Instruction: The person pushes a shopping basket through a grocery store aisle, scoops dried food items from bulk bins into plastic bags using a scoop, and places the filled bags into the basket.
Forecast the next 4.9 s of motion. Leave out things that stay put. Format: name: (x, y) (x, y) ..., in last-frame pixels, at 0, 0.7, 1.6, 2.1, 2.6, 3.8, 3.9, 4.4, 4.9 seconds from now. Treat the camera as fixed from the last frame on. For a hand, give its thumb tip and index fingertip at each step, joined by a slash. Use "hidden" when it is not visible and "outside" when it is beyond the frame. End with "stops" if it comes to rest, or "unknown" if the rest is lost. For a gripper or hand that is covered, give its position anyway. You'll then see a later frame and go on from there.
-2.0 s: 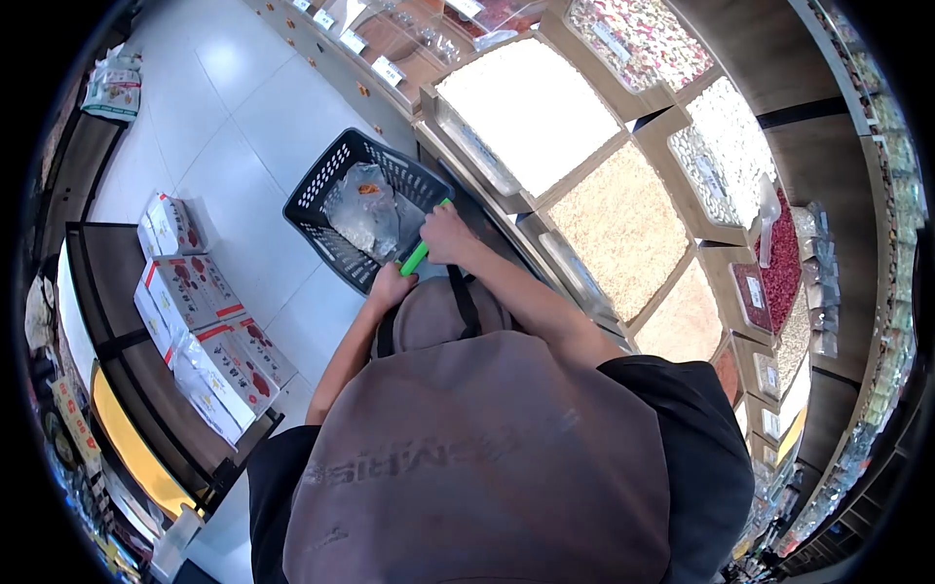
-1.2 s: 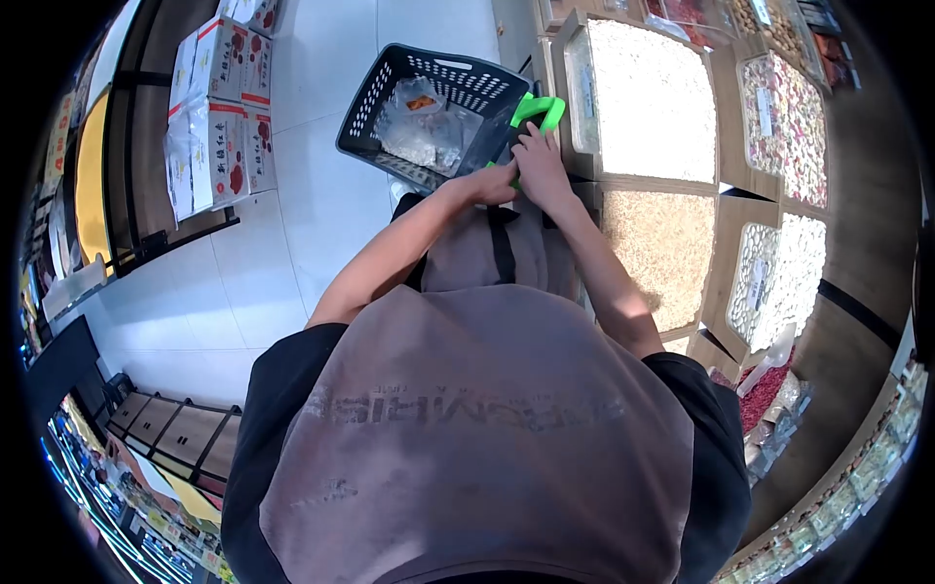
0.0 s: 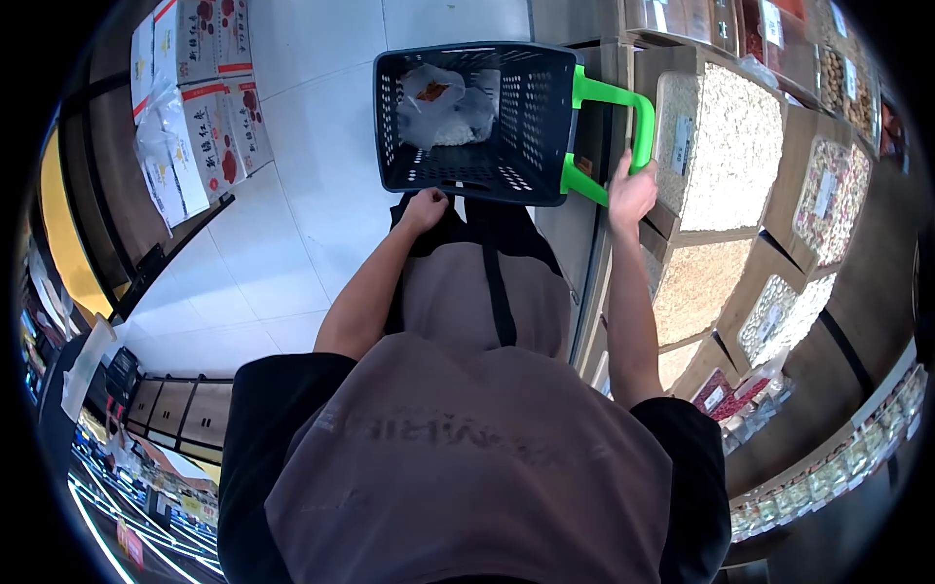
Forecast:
black shopping basket with green handle: (482, 123) (699, 289) stops
clear plastic bag for white beans: (446, 123) (456, 118) (500, 184) (659, 383) (676, 463) (778, 373) (777, 365) (783, 363) (787, 345)
left hand: (442, 200)/(442, 200) (417, 141)/(417, 160) (485, 222)/(481, 246) (650, 469)/(625, 472) (640, 529)/(639, 522) (747, 411)/(730, 410) (748, 406)/(733, 404) (782, 378)/(776, 371) (811, 326)/(807, 323)
right hand: (628, 150)/(640, 163) (434, 136)/(455, 139) (547, 207)/(546, 224) (590, 352)/(618, 343) (687, 401)/(682, 394) (723, 428)/(736, 385) (713, 418)/(725, 377) (757, 386)/(766, 368) (770, 377)/(779, 365)

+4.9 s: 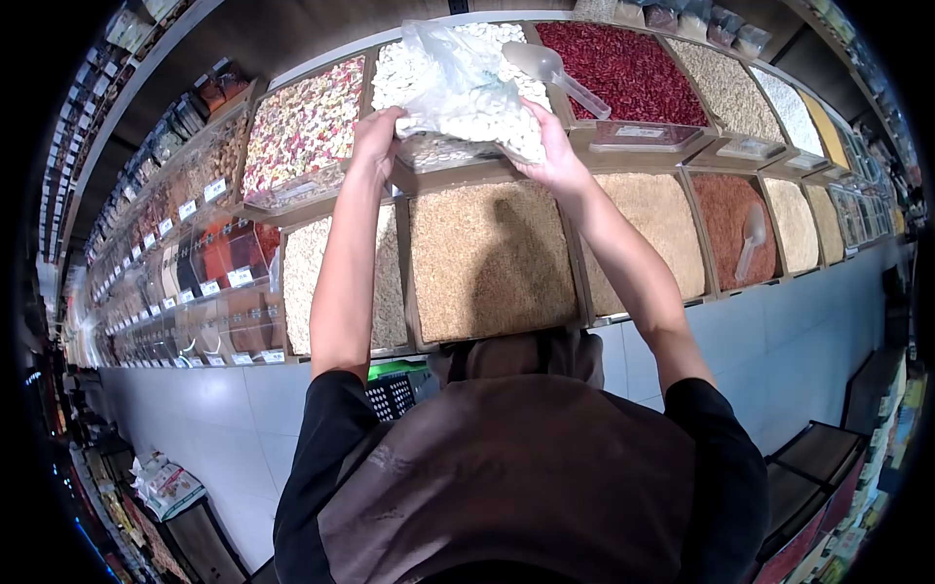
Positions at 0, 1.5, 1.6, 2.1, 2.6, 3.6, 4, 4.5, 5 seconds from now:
clear plastic bag for white beans: (467, 99) (464, 65) (461, 47) (450, 25) (436, 25) (470, 222) (436, 275) (429, 345) (466, 349)
left hand: (403, 107)/(409, 109) (376, 55)/(370, 67) (362, 23)/(356, 31) outside unknown
right hand: (523, 100)/(493, 101) (548, 21)/(555, 28) outside outside unknown

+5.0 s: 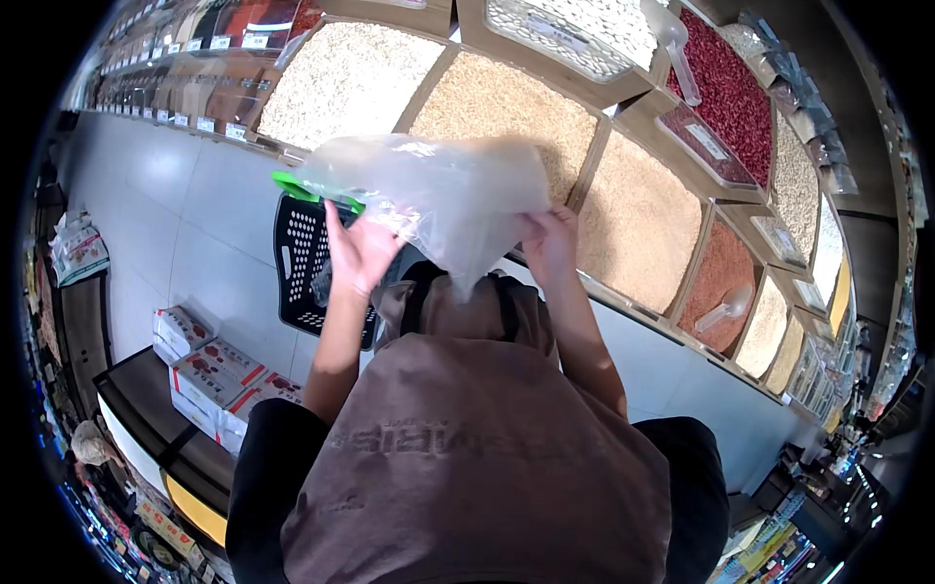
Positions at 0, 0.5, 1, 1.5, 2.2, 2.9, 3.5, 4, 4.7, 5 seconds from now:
black shopping basket with green handle: (316, 263) (316, 263) (316, 263) (300, 298) (306, 284) (311, 352) (341, 372) (383, 362) (488, 384) (550, 388)
clear plastic bag for white beans: (431, 197) (410, 315) (333, 358) (270, 405) (247, 364) (318, 406) (340, 425) (333, 404) (434, 372) (516, 366)
left hand: (326, 199)/(392, 182) (322, 350)/(352, 312) (311, 374)/(292, 370) (254, 417)/(232, 421) (243, 370)/(238, 362) (321, 423)/(326, 419) (343, 465)/(347, 451) (318, 436)/(323, 422) (403, 375)/(416, 378) (491, 366)/(497, 370)
right hand: (529, 207)/(522, 186) (479, 315)/(467, 315) (401, 339)/(414, 341) (297, 243)/(306, 219) (301, 212)/(321, 199) (367, 423)/(378, 432) (356, 446)/(367, 453) (329, 443)/(349, 445) (402, 414)/(407, 413) (479, 401)/(480, 405)

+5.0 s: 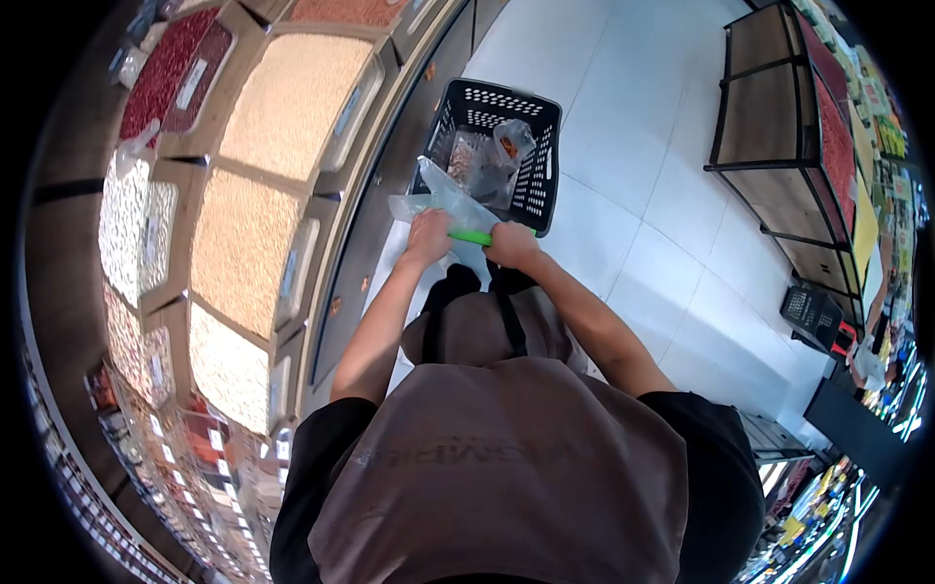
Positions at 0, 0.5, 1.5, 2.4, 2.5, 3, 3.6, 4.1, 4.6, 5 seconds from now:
black shopping basket with green handle: (492, 156) (531, 59) outside outside outside outside outside outside outside outside
clear plastic bag for white beans: (446, 204) (467, 100) outside outside outside outside outside outside stops
left hand: (443, 235)/(451, 226) (469, 116)/(474, 113) outside outside outside outside outside unknown
right hand: (487, 247)/(497, 244) (510, 137)/(518, 140) (572, 8)/(576, 13) outside outside outside outside outside outside outside

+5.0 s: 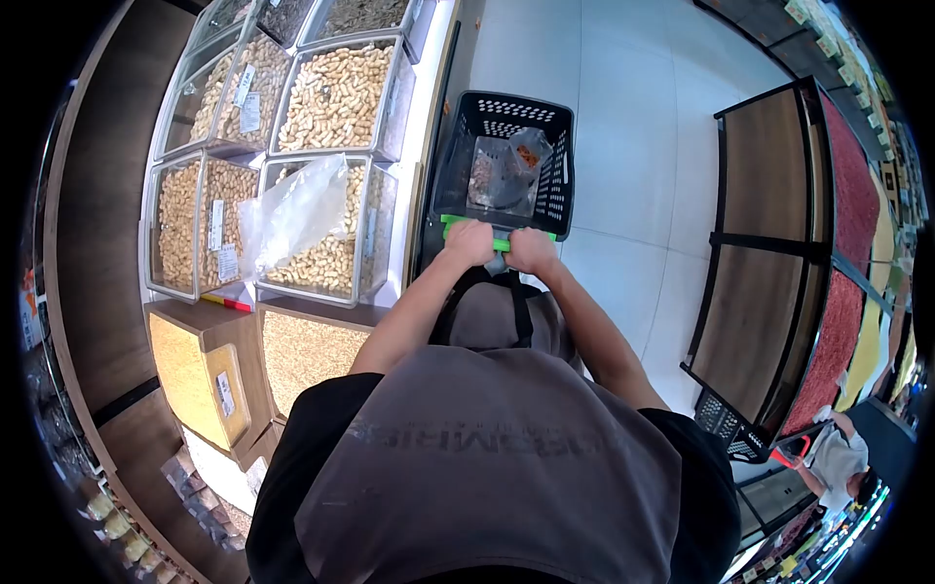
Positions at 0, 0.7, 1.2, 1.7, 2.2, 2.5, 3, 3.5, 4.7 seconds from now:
black shopping basket with green handle: (508, 165) (498, 100) (504, 68) (519, 47) (542, 30) (543, 24) (534, 6) outside outside
left hand: (488, 252)/(479, 245) (490, 184)/(486, 185) (498, 145)/(492, 145) (509, 104)/(504, 100) (520, 83)/(512, 77) (524, 74)/(515, 73) (527, 57)/(519, 58) (527, 25)/(524, 29) (512, 18)/(506, 19)
right hand: (510, 251)/(518, 250) (512, 191)/(524, 193) (518, 150)/(529, 154) (528, 113)/(535, 117) (545, 83)/(547, 86) (548, 77)/(550, 81) (552, 58)/(558, 63) (552, 36)/(557, 40) (527, 24)/(535, 30)

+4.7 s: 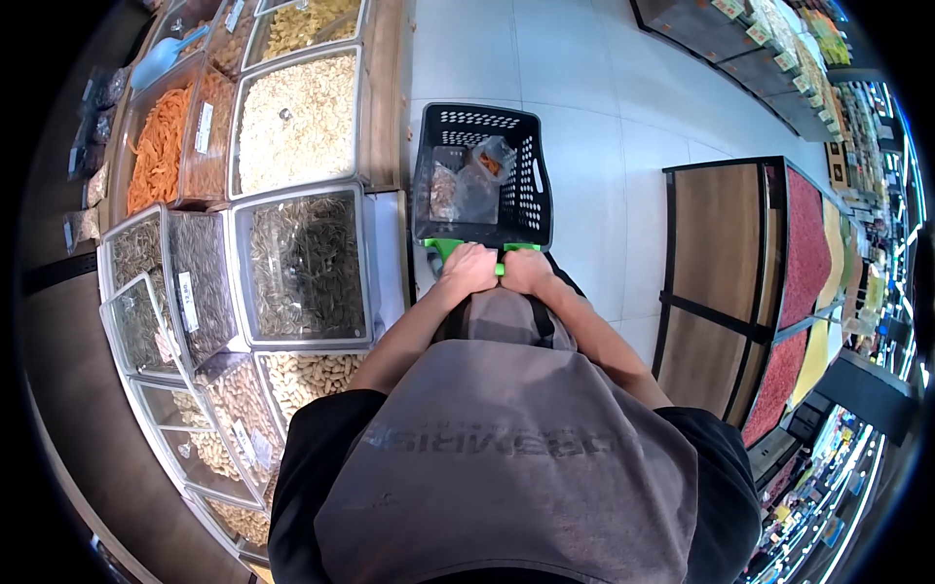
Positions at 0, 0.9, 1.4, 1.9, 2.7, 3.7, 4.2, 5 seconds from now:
black shopping basket with green handle: (482, 175) (492, 77) (478, 40) (480, 14) outside outside outside outside
left hand: (490, 274)/(481, 269) (506, 129)/(493, 128) (481, 67)/(475, 67) (474, 26)/(468, 28) outside outside outside outside
right hand: (506, 274)/(514, 271) (526, 130)/(529, 130) (503, 73)/(507, 75) (495, 35)/(500, 38) outside outside outside outside

